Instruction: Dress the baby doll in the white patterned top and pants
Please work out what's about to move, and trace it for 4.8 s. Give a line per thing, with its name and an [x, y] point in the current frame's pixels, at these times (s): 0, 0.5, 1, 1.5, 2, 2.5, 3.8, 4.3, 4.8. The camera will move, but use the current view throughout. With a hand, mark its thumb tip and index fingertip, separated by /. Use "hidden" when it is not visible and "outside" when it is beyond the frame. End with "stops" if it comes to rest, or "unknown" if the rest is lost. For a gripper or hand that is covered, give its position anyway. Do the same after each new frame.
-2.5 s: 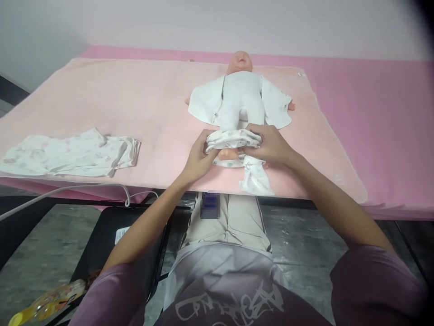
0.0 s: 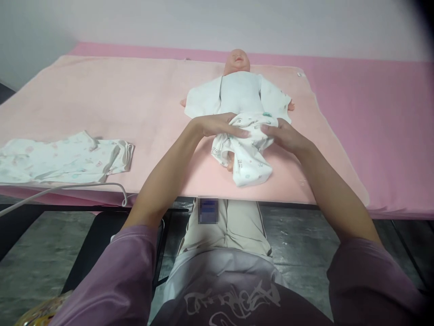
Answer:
white patterned baby pants: [245, 146] [247, 140] [252, 142] [255, 141] [252, 138] [252, 137] [251, 138] [252, 135] [260, 154]
left hand: [250, 139]/[260, 127] [252, 134]/[262, 122] [253, 136]/[262, 127] [248, 145]/[263, 131] [247, 145]/[260, 136] [246, 147]/[264, 134] [252, 130]/[260, 135] [248, 150]/[263, 134] [253, 153]/[264, 135]
right hand: [259, 131]/[250, 131] [269, 111]/[250, 115] [272, 114]/[254, 121] [269, 120]/[256, 131] [271, 126]/[260, 134] [269, 138]/[262, 142] [277, 136]/[269, 141] [261, 143]/[253, 132] [267, 160]/[272, 155]

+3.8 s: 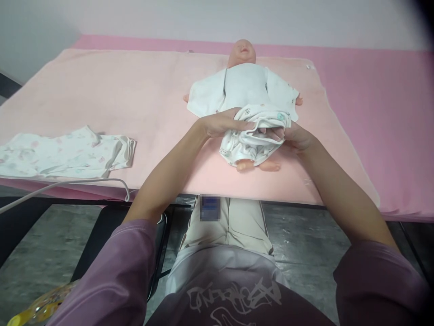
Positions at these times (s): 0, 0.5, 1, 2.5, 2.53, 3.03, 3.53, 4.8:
white patterned baby pants: [255, 134] [257, 131] [265, 151] [268, 147] [268, 147] [263, 135] [264, 145] [250, 133]
left hand: [257, 126]/[265, 132] [252, 147]/[268, 131] [258, 150]/[269, 132] [268, 156]/[266, 128] [268, 155]/[266, 128] [265, 137]/[266, 129] [258, 159]/[256, 138] [232, 102]/[236, 117]
right hand: [284, 132]/[274, 137] [266, 140]/[257, 128] [272, 158]/[277, 153] [276, 155]/[275, 143] [276, 155]/[275, 142] [277, 134]/[279, 139] [277, 135]/[279, 122] [271, 104]/[263, 116]

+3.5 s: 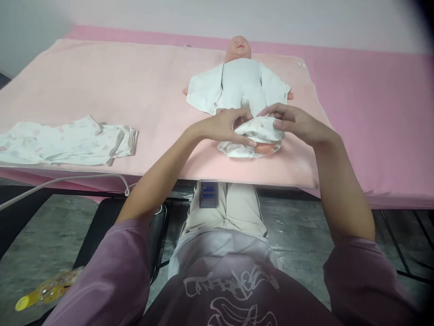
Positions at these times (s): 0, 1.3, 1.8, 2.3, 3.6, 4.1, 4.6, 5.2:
white patterned baby pants: [258, 132] [245, 121] [241, 117] [237, 117] [237, 105] [234, 109] [237, 95] [238, 104]
left hand: [253, 145]/[251, 127] [229, 93]/[232, 108] [231, 80]/[222, 87] [226, 85]/[210, 86] [224, 62]/[222, 81] [226, 58]/[218, 67] [218, 155]/[210, 136] [204, 162]/[203, 158]
right hand: [268, 122]/[271, 112] [264, 96]/[257, 108] [250, 82]/[261, 94] [251, 86]/[265, 98] [256, 67]/[248, 88] [246, 61]/[254, 68] [249, 151]/[248, 141] [266, 168]/[265, 163]

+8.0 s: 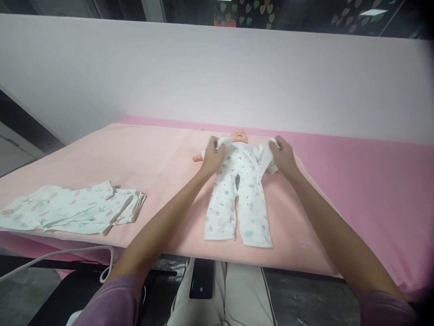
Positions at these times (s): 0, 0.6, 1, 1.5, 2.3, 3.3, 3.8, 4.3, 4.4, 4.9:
left hand: [222, 145]/[219, 146] [216, 178]/[214, 172] [217, 183]/[212, 180] [229, 145]/[226, 150] unknown
right hand: [269, 141]/[275, 149] [259, 186]/[268, 189] [261, 194]/[275, 195] [240, 162]/[252, 165] [245, 154]/[245, 154] [239, 158]/[246, 152] [236, 159]/[244, 154] [244, 159]/[247, 155] stops

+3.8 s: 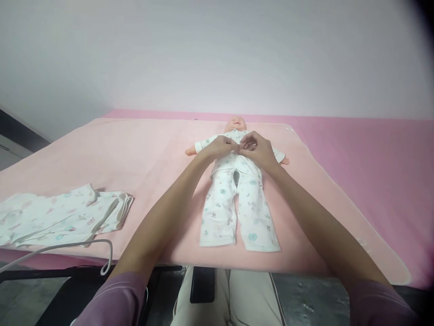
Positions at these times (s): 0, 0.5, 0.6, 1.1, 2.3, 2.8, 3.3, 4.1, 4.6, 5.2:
right hand: [233, 151]/[242, 144] [243, 150]/[245, 146] [243, 149]/[246, 146] [243, 149]/[248, 146] [239, 151]/[242, 148] [238, 151]/[245, 148] [243, 143]/[247, 148] [237, 129]/[244, 138] [237, 134]/[243, 136] [239, 138]/[243, 135]

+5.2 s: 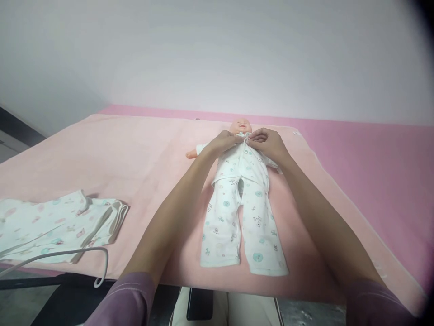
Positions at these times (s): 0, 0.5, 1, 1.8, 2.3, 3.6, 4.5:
left hand: [247, 141]/[236, 144] [246, 140]/[236, 144] [247, 139]/[240, 145] [243, 149]/[239, 142] [244, 148]/[240, 143] [243, 149]/[240, 144] [239, 136]/[239, 132]
right hand: [245, 143]/[250, 139] [246, 144]/[246, 141] [246, 142]/[247, 139] [243, 169]/[249, 161] [247, 175]/[245, 169] [250, 175]/[244, 176] [253, 137]/[250, 133]

